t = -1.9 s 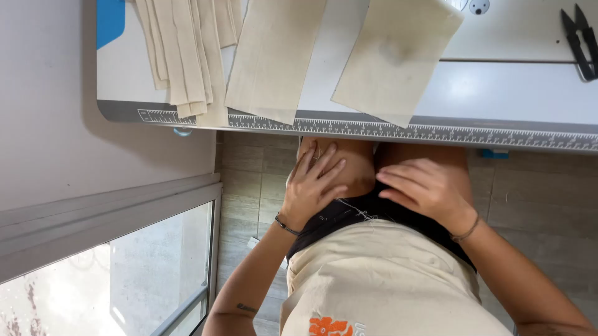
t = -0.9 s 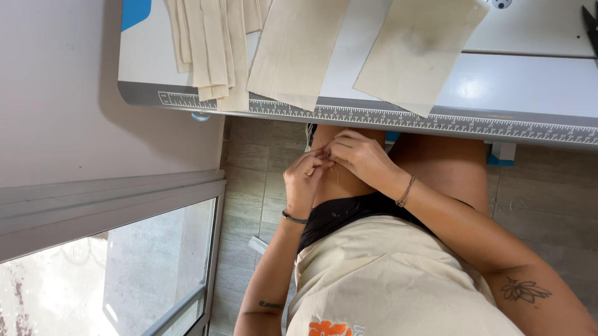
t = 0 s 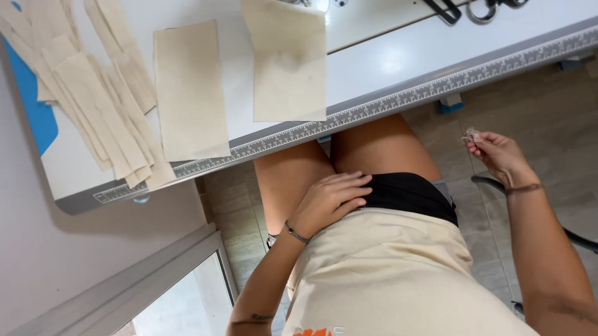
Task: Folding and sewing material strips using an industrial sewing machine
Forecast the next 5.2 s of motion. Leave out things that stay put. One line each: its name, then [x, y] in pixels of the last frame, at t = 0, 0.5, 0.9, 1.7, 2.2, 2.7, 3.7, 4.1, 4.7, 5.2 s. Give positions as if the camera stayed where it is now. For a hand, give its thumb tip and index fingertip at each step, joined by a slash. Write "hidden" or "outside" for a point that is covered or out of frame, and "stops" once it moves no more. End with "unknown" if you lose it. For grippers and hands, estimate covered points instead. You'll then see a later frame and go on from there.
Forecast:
beige fabric piece: [289, 61] [308, 61] [304, 81] [303, 78] [266, 85] [272, 69] [277, 59] [324, 54] [352, 73] [337, 77]
left hand: [363, 202]/[370, 190] [336, 142]/[325, 102] [366, 151]/[356, 141] [334, 67]/[324, 71] [304, 100]/[285, 88] [331, 116]/[313, 99] [341, 104]/[317, 66] [356, 42]/[336, 30] [343, 61]/[360, 57] [321, 53]/[324, 43]
right hand: [473, 136]/[472, 136] [488, 120]/[498, 120] [337, 91]/[354, 81] [340, 67]/[339, 37] [268, 77]/[271, 42] [241, 96]/[242, 47] [407, 71]/[485, 31] [360, 109]/[392, 81] [383, 98]/[386, 58] [392, 111]/[382, 101]

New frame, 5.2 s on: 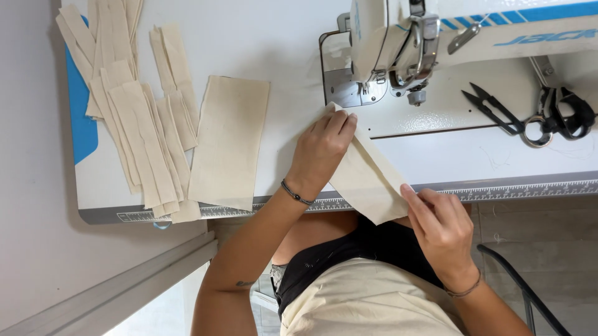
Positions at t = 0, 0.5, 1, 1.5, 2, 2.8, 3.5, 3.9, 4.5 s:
beige fabric piece: [364, 173] [357, 170] [358, 172] [352, 171] [350, 168] [350, 169] [349, 169] [341, 175] [351, 162]
left hand: [347, 126]/[352, 118] [377, 144]/[356, 107] [383, 159]/[377, 121] [376, 176]/[365, 122] [376, 173]/[358, 121] [370, 164]/[367, 137] [374, 168]/[363, 128] [363, 176]/[352, 135] [373, 156]/[366, 114]
right hand: [412, 200]/[404, 190] [384, 217]/[374, 211] [374, 186]/[376, 149] [366, 185]/[364, 133] [366, 180]/[360, 131] [367, 181]/[363, 121] [375, 149]/[361, 137] [391, 140]/[385, 90] [377, 132]/[368, 115]

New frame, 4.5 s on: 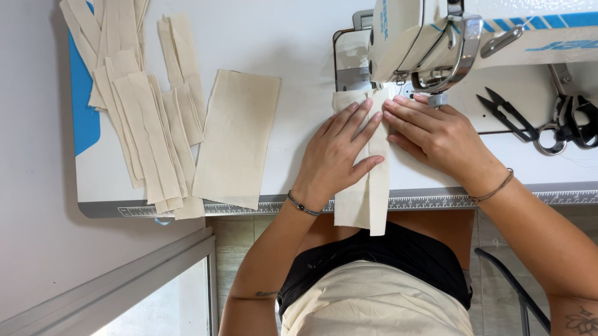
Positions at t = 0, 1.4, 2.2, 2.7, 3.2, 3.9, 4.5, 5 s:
left hand: [384, 156]/[379, 113] [391, 147]/[379, 100] [369, 131]/[379, 105] [375, 135]/[374, 97] [374, 132]/[376, 91] [378, 141]/[371, 101] [359, 200]/[358, 165] [370, 166]/[352, 159]
right hand: [389, 131]/[382, 114] [386, 135]/[378, 107] [387, 134]/[381, 102] [386, 133]/[378, 104] [388, 131]/[379, 100] [391, 155]/[374, 145] [379, 218]/[368, 208] [385, 228]/[371, 218]

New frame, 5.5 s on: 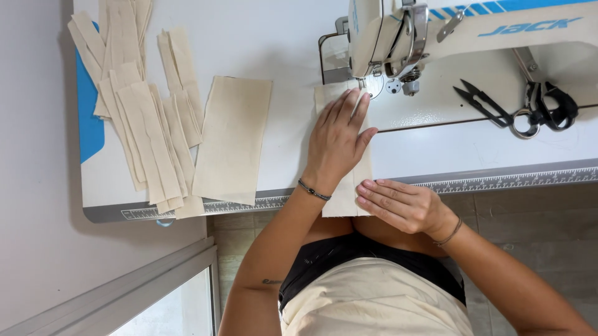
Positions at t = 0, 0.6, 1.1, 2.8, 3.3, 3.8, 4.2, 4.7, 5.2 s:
beige fabric piece: [345, 149] [345, 146] [345, 145] [346, 149] [345, 151] [345, 150] [342, 132] [341, 130] [341, 124]
left hand: [379, 128]/[368, 93] [384, 126]/[368, 87] [386, 125]/[368, 87] [379, 130]/[369, 102] [378, 133]/[368, 105] [378, 133]/[368, 104] [380, 125]/[365, 92] [373, 147]/[369, 116] [372, 139]/[369, 109]

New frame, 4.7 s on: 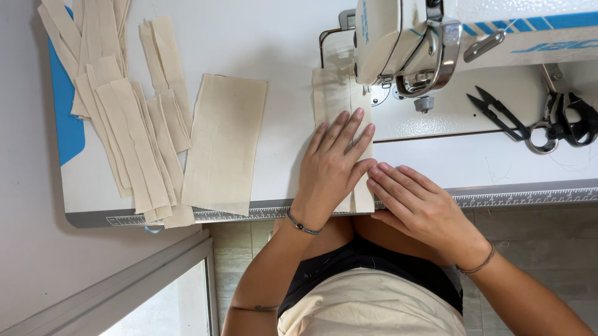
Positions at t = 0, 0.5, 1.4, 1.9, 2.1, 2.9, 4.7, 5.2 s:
beige fabric piece: [343, 140] [343, 134] [339, 107] [337, 93] [337, 86] [335, 66] [329, 40] [329, 42]
left hand: [377, 158]/[374, 125] [377, 150]/[375, 117] [365, 137]/[371, 113] [361, 129]/[363, 105] [364, 136]/[367, 113] [362, 134]/[362, 119] [359, 119]/[359, 90] [356, 117]/[359, 92]
right hand: [369, 209]/[368, 182] [367, 211]/[366, 186] [361, 202]/[365, 160] [360, 199]/[363, 148] [360, 191]/[363, 140] [356, 173]/[361, 115] unknown

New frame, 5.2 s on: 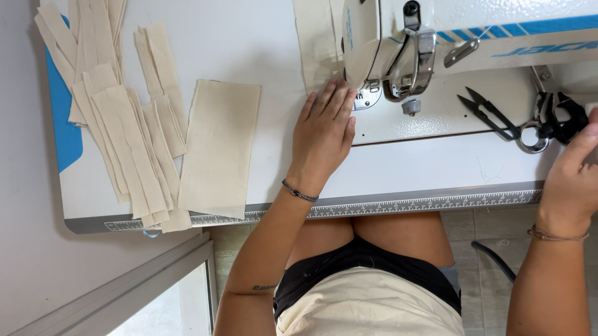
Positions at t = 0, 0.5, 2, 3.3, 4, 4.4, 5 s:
beige fabric piece: [322, 42] [324, 43] [281, 97] [346, 161] [352, 164] [361, 166] [370, 160]
black thread snips: [489, 114] [489, 114] [372, 126] [455, 130] [476, 146] stops
left hand: [351, 116]/[354, 91] [350, 119]/[355, 90] [337, 117]/[331, 117] [366, 228]/[365, 230] [308, 169]/[297, 158] [308, 147]/[304, 143] [364, 163]/[359, 142]

